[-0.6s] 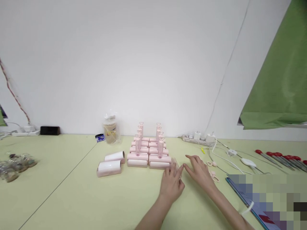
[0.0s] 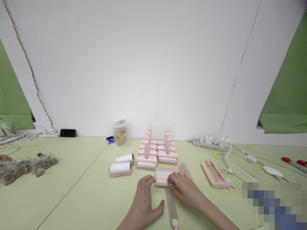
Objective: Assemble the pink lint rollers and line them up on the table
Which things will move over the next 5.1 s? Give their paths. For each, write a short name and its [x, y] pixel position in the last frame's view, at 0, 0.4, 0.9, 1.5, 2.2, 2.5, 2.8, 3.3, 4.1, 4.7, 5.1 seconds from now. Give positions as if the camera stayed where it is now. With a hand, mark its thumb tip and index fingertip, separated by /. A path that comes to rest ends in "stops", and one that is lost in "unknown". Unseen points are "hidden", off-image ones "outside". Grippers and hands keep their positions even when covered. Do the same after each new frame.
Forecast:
pink lint roller frame with handle: [168, 188] [165, 197] [171, 199] [178, 191] outside outside outside outside [176, 213] [177, 210] [177, 215]
white adhesive roll: [165, 176] [163, 185] [161, 190] [165, 176] outside outside outside [160, 227] [160, 207] [152, 189] [158, 190]
wide translucent pink roller cover: [165, 172] [162, 180] [158, 186] [117, 184] stops
left hand: [159, 203]/[159, 183] [145, 211]/[158, 183] [154, 211]/[161, 190] [103, 180]/[109, 178] outside/[172, 223] outside/[169, 225] outside [172, 217]/[168, 205] [159, 211]/[164, 198] [159, 186]/[152, 174] [154, 179]/[149, 186]
right hand: [173, 183]/[170, 185] [176, 225]/[165, 218] [187, 213]/[173, 203] [187, 200]/[179, 188] [176, 212]/[168, 201] [177, 228]/[170, 222] outside [180, 217]/[176, 209] [166, 206]/[161, 195] [178, 187]/[171, 181] [171, 194]/[164, 190]

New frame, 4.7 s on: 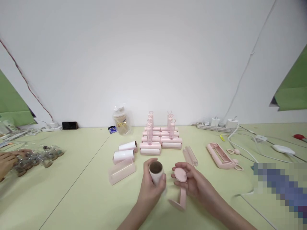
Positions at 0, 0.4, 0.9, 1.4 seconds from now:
pink lint roller frame with handle: [183, 191] [183, 197] [181, 193] [196, 193]
white adhesive roll: [157, 174] [163, 175] [149, 167] [113, 162]
left hand: [164, 171]/[156, 160] [159, 166]/[154, 173] [142, 161]/[136, 162] [116, 156]/[111, 147]
right hand: [183, 171]/[176, 166] [177, 179]/[169, 175] [172, 173]/[164, 173] [119, 166]/[119, 163]

